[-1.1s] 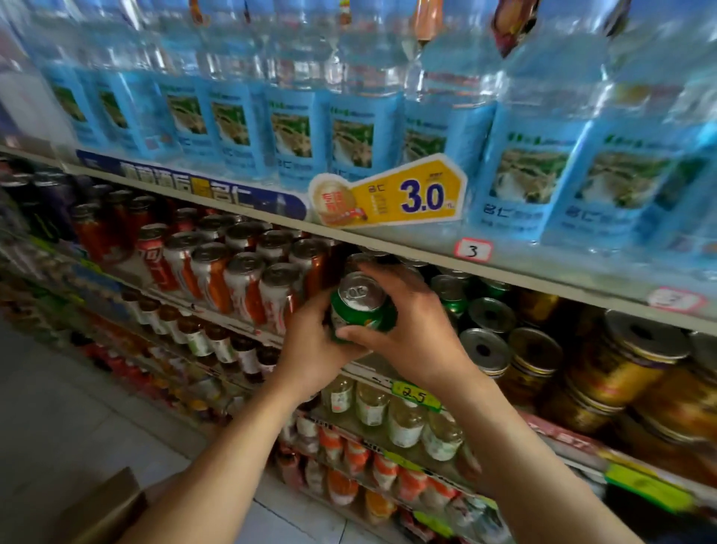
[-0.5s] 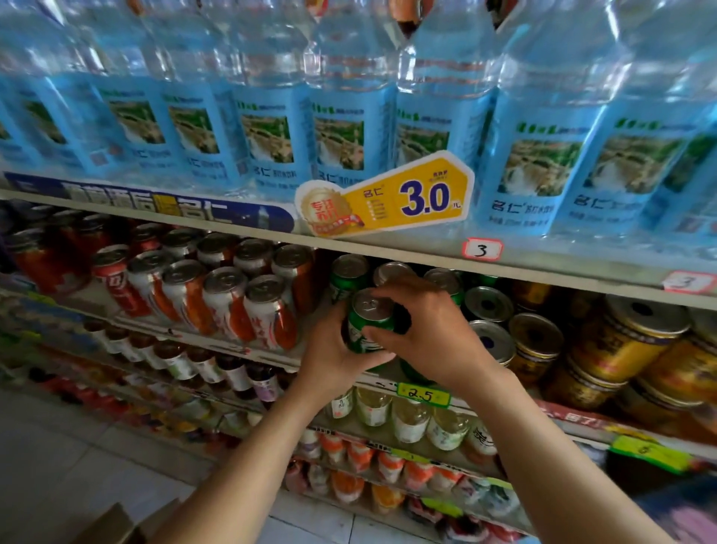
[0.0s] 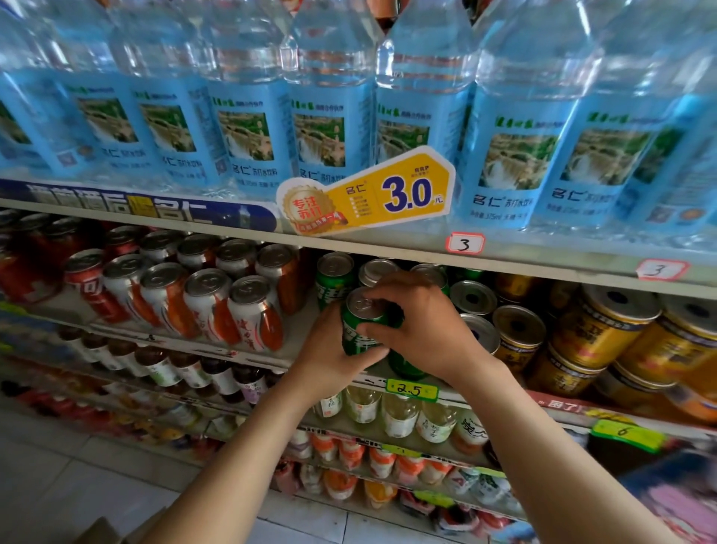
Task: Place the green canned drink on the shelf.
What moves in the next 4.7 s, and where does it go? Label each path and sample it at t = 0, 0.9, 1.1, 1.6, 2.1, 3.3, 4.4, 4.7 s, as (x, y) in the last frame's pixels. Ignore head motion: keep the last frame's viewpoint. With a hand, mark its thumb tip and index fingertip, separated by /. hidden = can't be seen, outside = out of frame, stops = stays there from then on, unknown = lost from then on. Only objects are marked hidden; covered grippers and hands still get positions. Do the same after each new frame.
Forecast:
green soda can: hidden hidden hidden hidden (105, 536) (182, 492) (17, 479) outside
left hand: (389, 344)/(375, 298) (387, 346)/(367, 308) (386, 347)/(365, 310) (286, 387)/(273, 379) outside (143, 504)/(139, 502) (61, 498)/(64, 465) (56, 435)/(43, 404)
right hand: (363, 328)/(362, 297) (353, 337)/(363, 297) (352, 337)/(363, 292) (303, 415)/(305, 408) outside (187, 503)/(191, 474) (39, 500)/(20, 457) outside/(16, 383)

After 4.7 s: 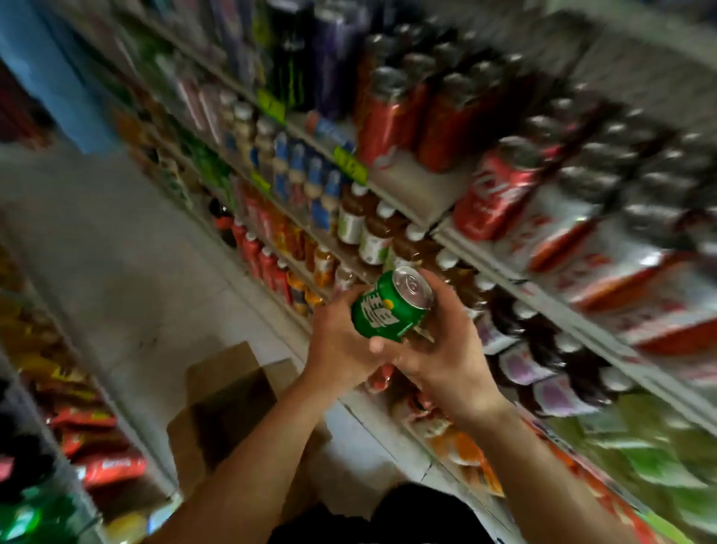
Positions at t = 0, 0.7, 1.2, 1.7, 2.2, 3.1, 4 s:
green soda can: (391, 304) outside outside outside outside outside outside
left hand: (397, 340)/(387, 297) outside outside outside outside outside outside
right hand: (371, 346)/(406, 275) outside outside outside outside outside outside

